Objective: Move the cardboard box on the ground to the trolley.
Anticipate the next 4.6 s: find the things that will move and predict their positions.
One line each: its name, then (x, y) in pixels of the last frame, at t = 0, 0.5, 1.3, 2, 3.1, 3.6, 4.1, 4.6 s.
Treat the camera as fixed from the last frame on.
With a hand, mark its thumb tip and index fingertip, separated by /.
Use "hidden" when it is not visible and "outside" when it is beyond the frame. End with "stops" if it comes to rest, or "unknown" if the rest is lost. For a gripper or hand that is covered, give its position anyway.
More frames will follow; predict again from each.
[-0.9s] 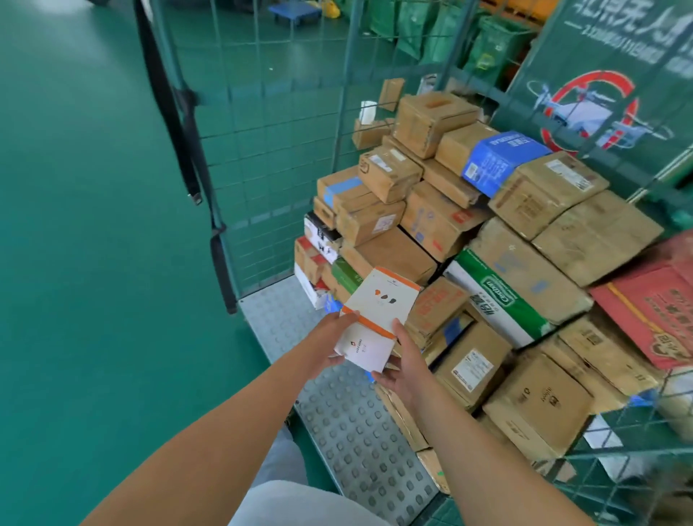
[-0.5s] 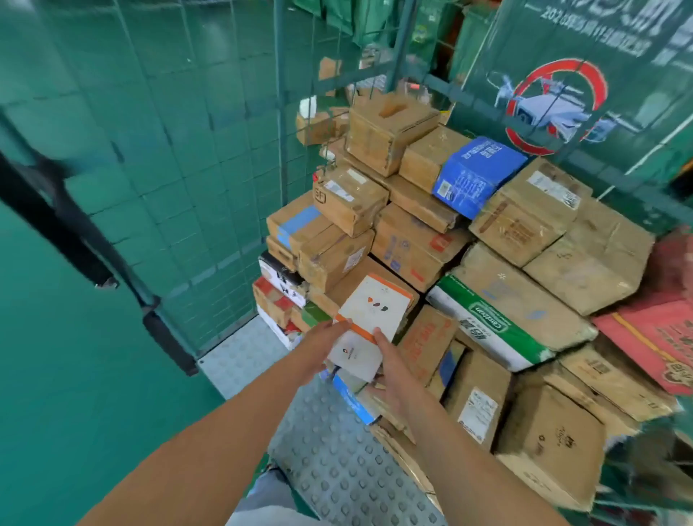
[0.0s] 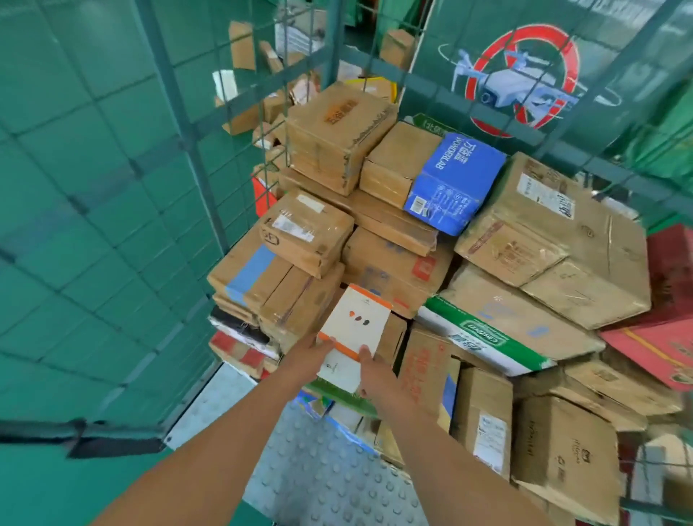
white box with orange trim: (353, 334) (352, 310) stops
left hand: (333, 337)/(330, 337) (336, 318)/(328, 311) (401, 511)/(397, 523) outside unknown
right hand: (366, 342)/(363, 357) (355, 342)/(355, 338) outside outside unknown

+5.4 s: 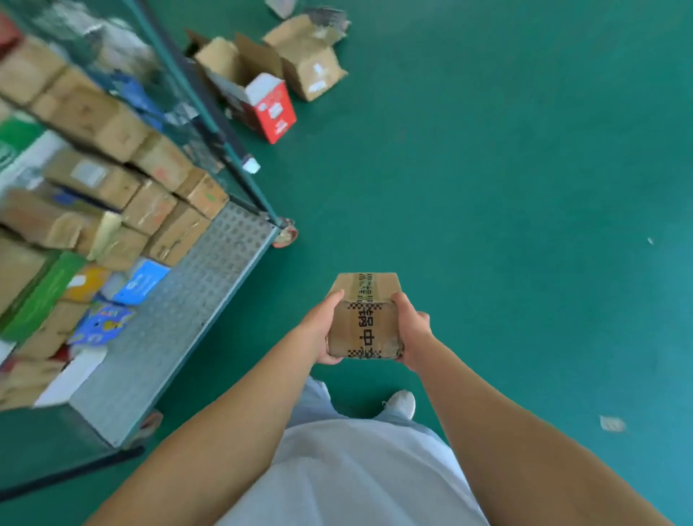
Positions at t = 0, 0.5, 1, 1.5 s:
brown cardboard box with checkered tape: (365, 317) (180, 311) outside outside
left hand: (348, 294)/(348, 317) (135, 308)/(156, 322) outside outside
right hand: (393, 294)/(399, 315) (167, 279)/(210, 288) outside/(36, 282) outside

